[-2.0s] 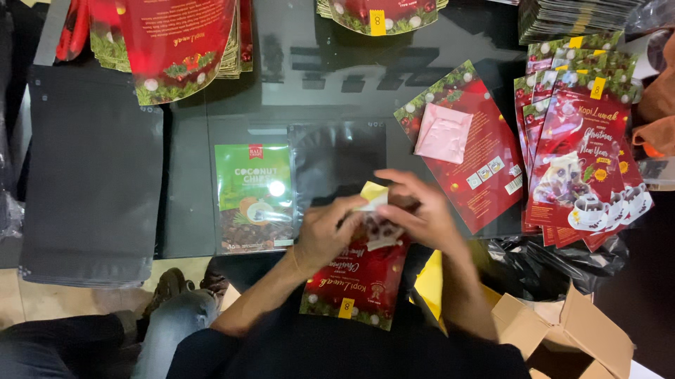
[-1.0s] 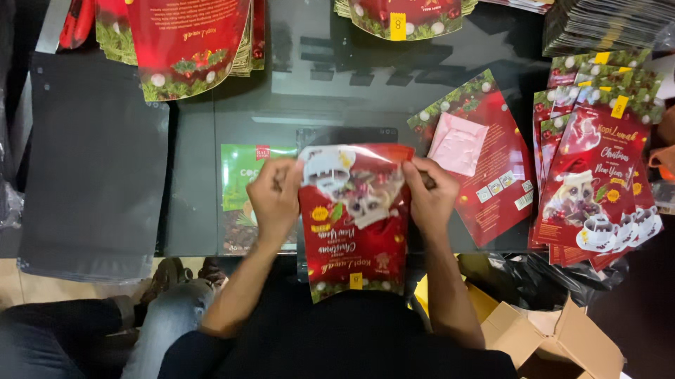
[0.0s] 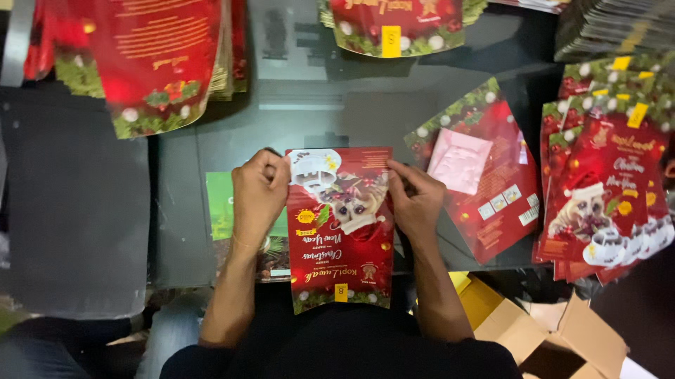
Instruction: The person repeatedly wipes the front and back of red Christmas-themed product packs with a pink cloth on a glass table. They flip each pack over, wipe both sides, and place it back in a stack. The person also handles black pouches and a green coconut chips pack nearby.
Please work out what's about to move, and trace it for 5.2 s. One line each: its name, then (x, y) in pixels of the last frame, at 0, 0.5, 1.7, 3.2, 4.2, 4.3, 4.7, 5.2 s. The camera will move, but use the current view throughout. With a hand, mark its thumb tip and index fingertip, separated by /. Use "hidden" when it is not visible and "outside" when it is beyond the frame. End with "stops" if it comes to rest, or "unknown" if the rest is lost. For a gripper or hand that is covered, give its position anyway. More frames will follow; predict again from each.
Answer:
black pouch: hidden hidden (377, 232) (395, 246) (348, 243) (346, 247) (313, 210) (369, 181)
red Christmas front label with civet picture: (341, 227) (342, 228) (419, 217) (343, 224) (346, 232) (343, 235) (312, 198) (368, 174)
folded pink cloth: (459, 161) (459, 161) (459, 161) (459, 161) (459, 161) (459, 161) (468, 195) (388, 269)
yellow backing sheet: hidden hidden hidden (365, 228) (595, 270) stops
left hand: (287, 159)/(286, 179) (285, 160)/(287, 176) (338, 272)/(347, 257) (367, 234)/(349, 186) (324, 238)/(309, 198) (312, 239)/(287, 198) (297, 257)/(300, 235) (387, 276)/(396, 262)
right hand: (392, 171)/(387, 161) (395, 174)/(390, 165) (335, 229)/(350, 162) (372, 242)/(381, 235) (373, 233)/(405, 193) (379, 232)/(411, 189) (427, 226)/(452, 165) (403, 262)/(389, 250)

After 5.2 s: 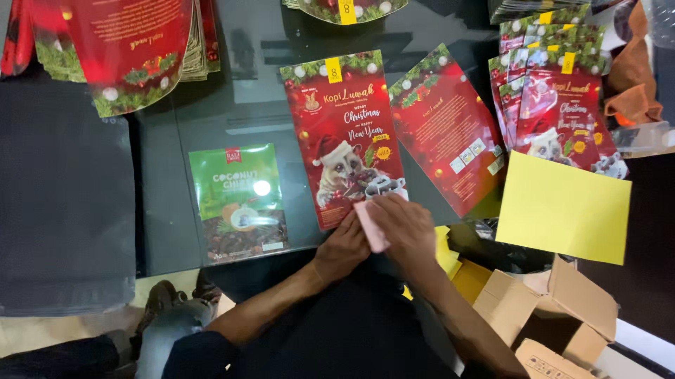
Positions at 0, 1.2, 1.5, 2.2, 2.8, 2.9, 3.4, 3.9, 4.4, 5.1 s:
black pouch: (345, 142) (338, 139) (343, 136) (342, 141) (340, 140) (337, 143) (342, 148) (340, 146) (338, 143) (336, 155)
red Christmas front label with civet picture: (345, 142) (338, 139) (343, 136) (342, 141) (340, 140) (337, 143) (342, 148) (340, 146) (338, 143) (336, 155)
folded pink cloth: (374, 224) (343, 150) (336, 179) (306, 155) (309, 182) (280, 119) (317, 216) (328, 169) (412, 219) (360, 110)
left hand: (375, 237)/(382, 222) (380, 233)/(391, 219) (371, 232)/(373, 236) (380, 238)/(386, 226) (378, 234)/(386, 221) (377, 232)/(384, 218) (317, 159)/(313, 130) (325, 223)/(310, 129) (379, 265)/(398, 213) (389, 214)/(390, 172)
right hand: (388, 216)/(373, 206) (352, 142)/(343, 134) (338, 164)/(332, 159) (311, 149)/(309, 143) (309, 173)/(302, 167) (277, 104)/(278, 102) (323, 202)/(305, 191) (343, 166)/(332, 171) (412, 213)/(401, 204) (373, 122)/(366, 112)

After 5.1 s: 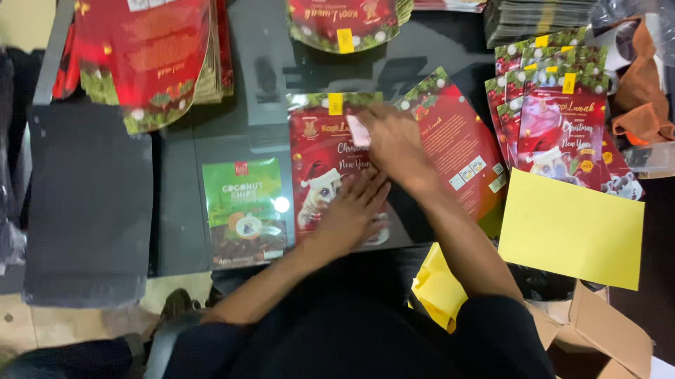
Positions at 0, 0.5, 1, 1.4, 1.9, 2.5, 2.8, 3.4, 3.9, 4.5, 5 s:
black pouch: (337, 172) (322, 188) (317, 173) (312, 191) (314, 192) (317, 192) (315, 191) (258, 221) (313, 205) (316, 181) (316, 181)
red Christmas front label with civet picture: (337, 172) (321, 188) (317, 183) (312, 193) (309, 194) (315, 193) (312, 192) hidden hidden hidden hidden
red Christmas back label with barcode: (158, 47) (158, 47) (158, 47) (158, 47) (158, 47) (158, 47) (158, 47) (158, 47) (158, 47) (344, 194) (346, 262)
folded pink cloth: (361, 131) (367, 245) (336, 174) (351, 213) (402, 216) (366, 129) (411, 238) (464, 186) stops
left hand: (388, 229)/(387, 188) (345, 229)/(346, 196) (347, 223)/(321, 177) (335, 231)/(313, 180) (382, 211)/(364, 149) (379, 215)/(362, 148) (377, 215)/(363, 152) (371, 262)/(351, 256) (251, 137)/(232, 114) (364, 267)/(358, 247) (333, 206)/(339, 188)
right hand: (373, 141)/(366, 132) (372, 233)/(359, 222) (342, 157)/(331, 151) (343, 220)/(335, 213) (407, 221)/(392, 200) (374, 134)/(364, 134) (407, 236)/(406, 234) (409, 180)/(415, 155) (347, 225)/(350, 186) (393, 197)/(407, 162) (358, 213)/(363, 183)

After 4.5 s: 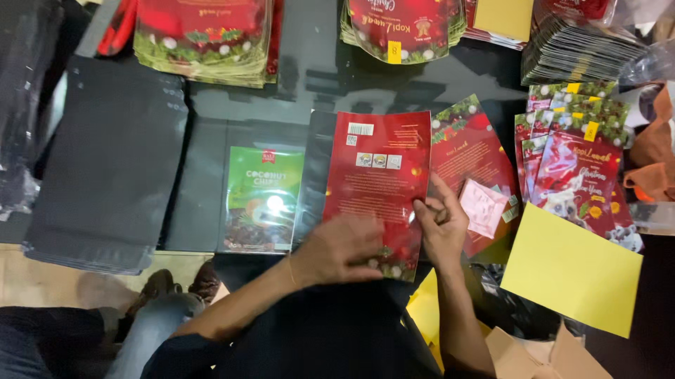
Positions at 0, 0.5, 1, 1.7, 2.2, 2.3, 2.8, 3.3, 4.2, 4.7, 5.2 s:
black pouch: (319, 174) (319, 174) (319, 174) (319, 174) (319, 174) (319, 174) hidden hidden hidden (364, 141) (353, 174)
red Christmas back label with barcode: (377, 193) (364, 260) (364, 273) (382, 295) (368, 262) (367, 252) (358, 210) (358, 201) (359, 207) (371, 212) (393, 217)
yellow backing sheet: hidden hidden (375, 204) (421, 260) hidden hidden hidden hidden hidden hidden hidden
left hand: (384, 267)/(380, 247) (360, 203)/(368, 188) (366, 216)/(372, 205) (401, 272)/(398, 267) (309, 201)/(308, 202) (318, 195)/(315, 196) (324, 144)/(318, 156) (322, 143)/(319, 155) (322, 143)/(319, 155) (313, 178)/(328, 168) (334, 225)/(326, 216)
right hand: (416, 206)/(435, 175) (379, 216)/(390, 187) (366, 211)/(372, 202) (409, 264)/(403, 262) (426, 214)/(422, 194) (426, 223)/(427, 188) (407, 164)/(421, 144) (407, 163)/(409, 155) (408, 164)/(408, 157) (388, 165)/(397, 147) (356, 138)/(382, 119)

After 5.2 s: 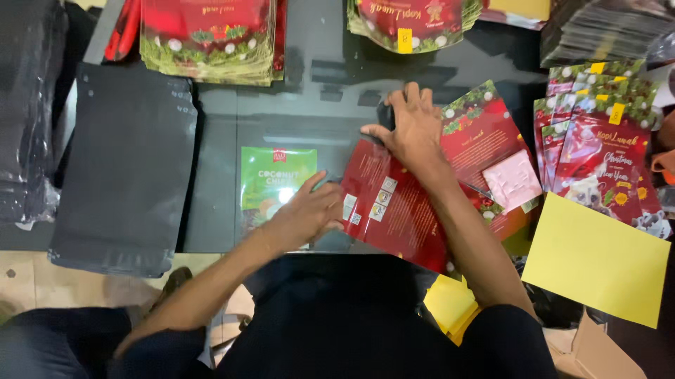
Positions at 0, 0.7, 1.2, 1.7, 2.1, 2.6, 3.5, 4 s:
black pouch: (364, 168) (356, 198) (381, 207) (384, 205) (378, 205) (356, 169) (392, 150) (394, 158)
red Christmas back label with barcode: (406, 211) (409, 213) (367, 204) (380, 204) (373, 204) (353, 169) (391, 151) (392, 159)
folded pink cloth: (513, 181) (513, 181) (513, 181) (513, 181) (513, 181) (454, 249) (390, 207) (385, 119)
yellow backing sheet: hidden hidden (454, 222) outside stops
left hand: (346, 220)/(338, 211) (347, 247)/(358, 160) (382, 210)/(365, 159) (393, 212)/(397, 176) (324, 191)/(330, 154) (328, 251)/(336, 224) (401, 256)/(410, 249) (404, 261)/(417, 250)
right hand: (366, 130)/(392, 109) (483, 240)/(473, 201) (492, 250)/(495, 234) (412, 203)/(419, 175) (447, 203)/(467, 184) (418, 275)/(448, 226) (389, 211)/(387, 200) (393, 142)/(378, 127)

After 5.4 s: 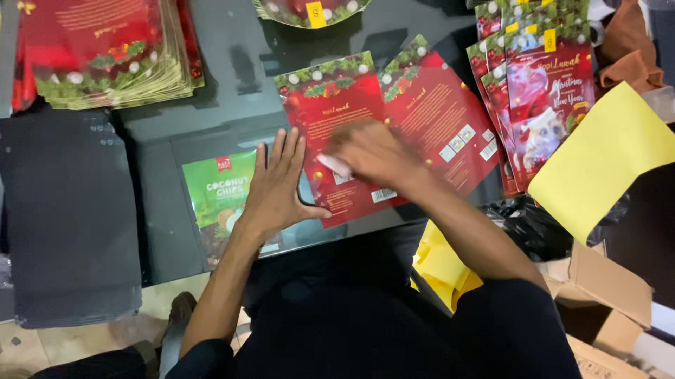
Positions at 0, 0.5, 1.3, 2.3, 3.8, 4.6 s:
black pouch: (341, 140) (339, 134) (337, 136) (301, 176) (293, 177) (387, 167)
red Christmas back label with barcode: (341, 140) (339, 134) (337, 136) (301, 176) (293, 177) hidden
folded pink cloth: (336, 164) (387, 210) (392, 233) (318, 155) (374, 166) (482, 168)
left hand: (329, 222)/(304, 141) (372, 235)/(386, 215) (387, 165)/(384, 135) (327, 213)/(275, 155) (362, 190)/(332, 124) (337, 187)/(334, 194)
right hand: (341, 157)/(341, 161) (383, 205)/(385, 213) (404, 221)/(387, 216) (316, 153)/(304, 136) (370, 155)/(370, 154) (450, 203)/(435, 182)

